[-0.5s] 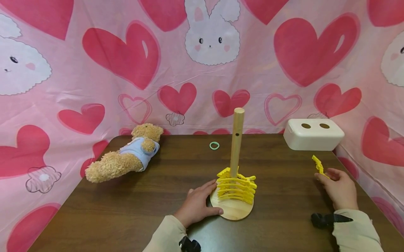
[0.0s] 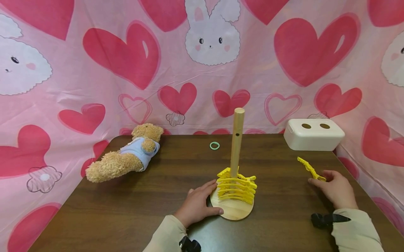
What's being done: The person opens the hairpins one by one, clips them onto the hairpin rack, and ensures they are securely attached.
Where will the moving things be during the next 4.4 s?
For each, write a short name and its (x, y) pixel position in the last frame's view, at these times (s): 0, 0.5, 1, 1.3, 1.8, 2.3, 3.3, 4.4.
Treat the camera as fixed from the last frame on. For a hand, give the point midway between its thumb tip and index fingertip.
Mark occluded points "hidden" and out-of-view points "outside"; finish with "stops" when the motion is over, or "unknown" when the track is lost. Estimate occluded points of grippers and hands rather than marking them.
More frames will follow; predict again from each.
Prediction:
yellow plastic hairpin: (311, 169) (306, 167) (287, 159) (280, 159) (269, 158) (258, 163) (238, 172) (238, 172)
right hand: (320, 177) (322, 172) (301, 166) (294, 165) (285, 165) (274, 170) (253, 178) (254, 175)

